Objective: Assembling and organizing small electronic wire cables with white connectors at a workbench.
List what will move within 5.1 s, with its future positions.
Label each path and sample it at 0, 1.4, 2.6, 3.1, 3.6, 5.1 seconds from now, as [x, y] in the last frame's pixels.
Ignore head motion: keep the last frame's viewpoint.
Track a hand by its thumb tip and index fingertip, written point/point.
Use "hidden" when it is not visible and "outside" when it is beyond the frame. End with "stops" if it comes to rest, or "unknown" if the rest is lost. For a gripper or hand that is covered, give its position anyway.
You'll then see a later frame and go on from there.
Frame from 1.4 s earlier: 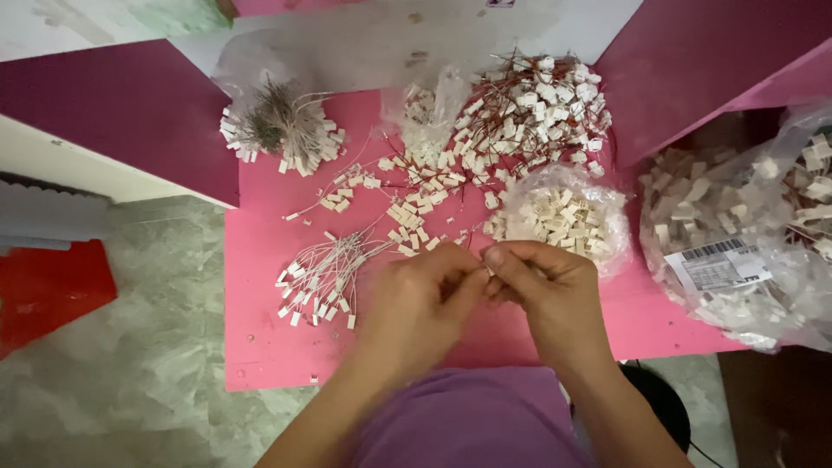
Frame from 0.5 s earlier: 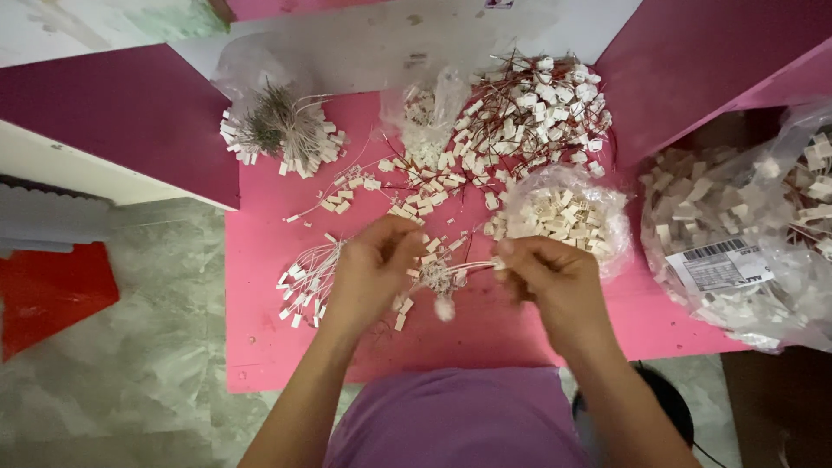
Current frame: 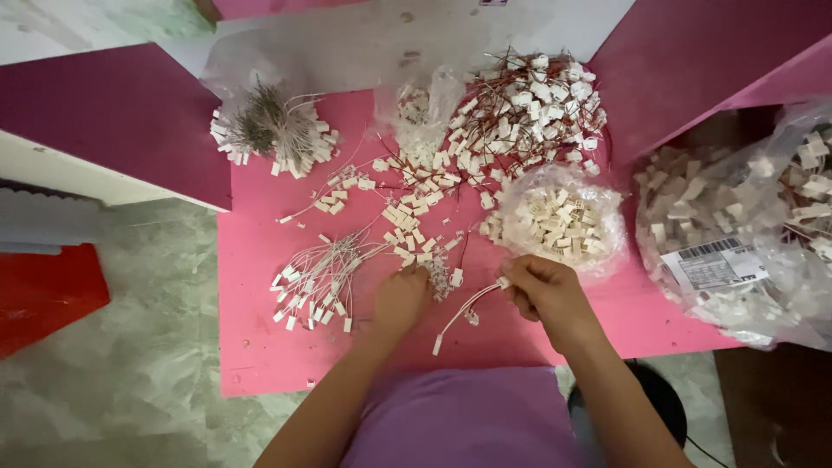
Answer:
assembled cable with white wires and connectors: [468, 304] [485, 275] hidden hidden hidden hidden
red and black wire cable with white socket: hidden hidden [463, 265] [472, 295] [448, 309] [452, 318]
small white connector housing: hidden hidden hidden hidden [506, 266] [499, 282]
left hand: [429, 285]/[422, 282] [480, 288]/[482, 271] [459, 233]/[463, 231] [492, 261]/[497, 268] [469, 288]/[471, 295] [473, 304]/[471, 312]
right hand: [508, 266]/[507, 283] [495, 255]/[498, 271] [472, 287]/[463, 293] [513, 247]/[502, 248] [515, 268]/[491, 240] [513, 264]/[500, 269]

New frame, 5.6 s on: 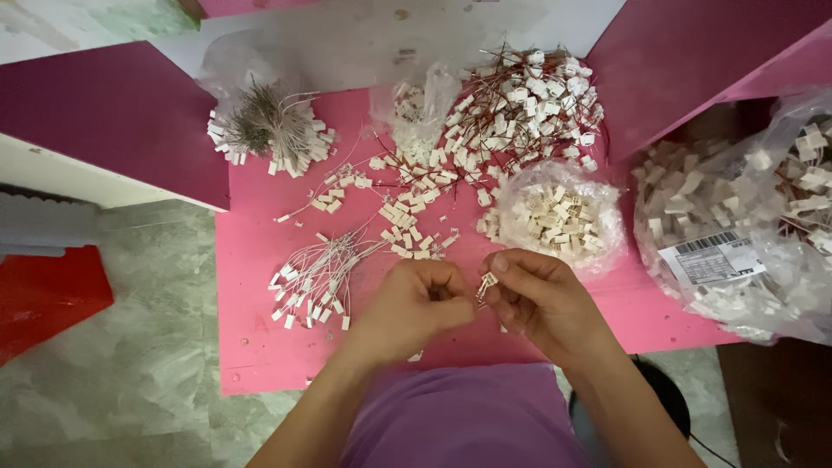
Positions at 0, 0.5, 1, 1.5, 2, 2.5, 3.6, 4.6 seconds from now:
red and black wire cable with white socket: [468, 302] [438, 319] [473, 280] [467, 284] [461, 311] [459, 312] [454, 285] [477, 285]
small white connector housing: [489, 278] [478, 291] [480, 278] [500, 278] [484, 297] [481, 299] [479, 279] [483, 282]
left hand: [467, 312]/[461, 313] [462, 297]/[458, 309] [464, 286]/[463, 290] [433, 268]/[433, 263] [421, 286]/[417, 283] [430, 291]/[425, 284] [465, 289]/[468, 269] [479, 295]/[479, 277]
right hand: [504, 261]/[490, 267] [487, 278]/[474, 286] [492, 267]/[478, 270] [506, 268]/[496, 272] [489, 282]/[485, 290] [477, 287]/[478, 301] [492, 269]/[480, 271] [496, 270]/[497, 278]

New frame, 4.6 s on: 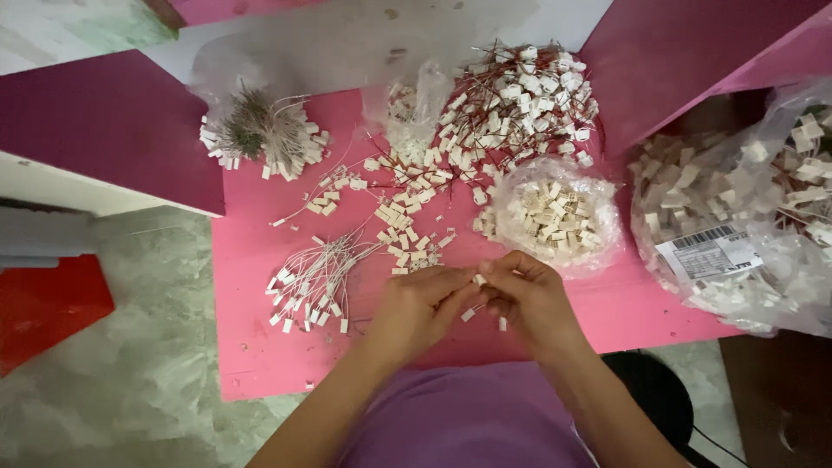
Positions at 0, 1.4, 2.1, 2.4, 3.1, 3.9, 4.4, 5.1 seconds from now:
red and black wire cable with white socket: [472, 282] [467, 316] [475, 354] [484, 339] [504, 314] [502, 295] stops
white two-wire cable with connector: hidden [452, 224] [443, 242] [443, 264] [436, 320] [428, 312] stops
small white connector housing: [478, 279] [481, 289] [476, 313] [488, 305] [510, 277] [495, 262] [490, 258] [484, 261]
left hand: [473, 292]/[474, 274] [429, 238]/[426, 226] [441, 236]/[447, 235] [439, 221]/[448, 218] [474, 283]/[480, 291] [457, 274]/[462, 281] stops
right hand: [491, 267]/[492, 275] [473, 268]/[463, 270] [459, 287]/[446, 295] [464, 290]/[459, 296] [500, 251]/[490, 252] [508, 242]/[497, 249] [508, 243]/[492, 246] [495, 252]/[483, 248]

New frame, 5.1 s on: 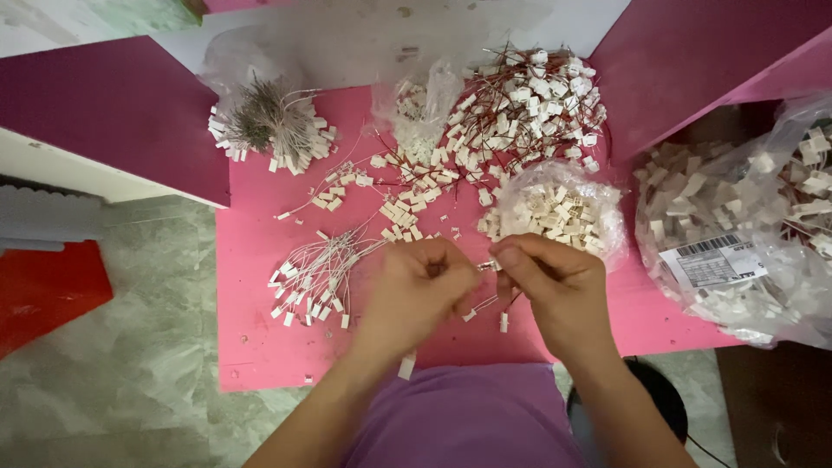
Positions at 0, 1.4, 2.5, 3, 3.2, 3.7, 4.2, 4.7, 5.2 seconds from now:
white two-wire cable with connector: [435, 316] [474, 274] [477, 263] [474, 263] [474, 264] [476, 268] [443, 305] [472, 299] [452, 324]
small white connector housing: [495, 264] [484, 274] [493, 262] [488, 262] [491, 261] [484, 265] [481, 272] [506, 281] [485, 294]
left hand: [471, 271]/[471, 285] [469, 274]/[465, 282] [478, 278]/[470, 262] [464, 268]/[457, 263] [464, 268]/[456, 263] [475, 271]/[467, 264] [463, 262]/[460, 255] [436, 293]/[432, 287] [470, 280]/[469, 265]
right hand: [507, 255]/[494, 251] [490, 263]/[481, 260] [504, 249]/[491, 254] [497, 253]/[487, 248] [500, 251]/[488, 247] [493, 253]/[481, 252] [493, 257]/[483, 259] [511, 266]/[505, 275] [487, 275]/[476, 287]

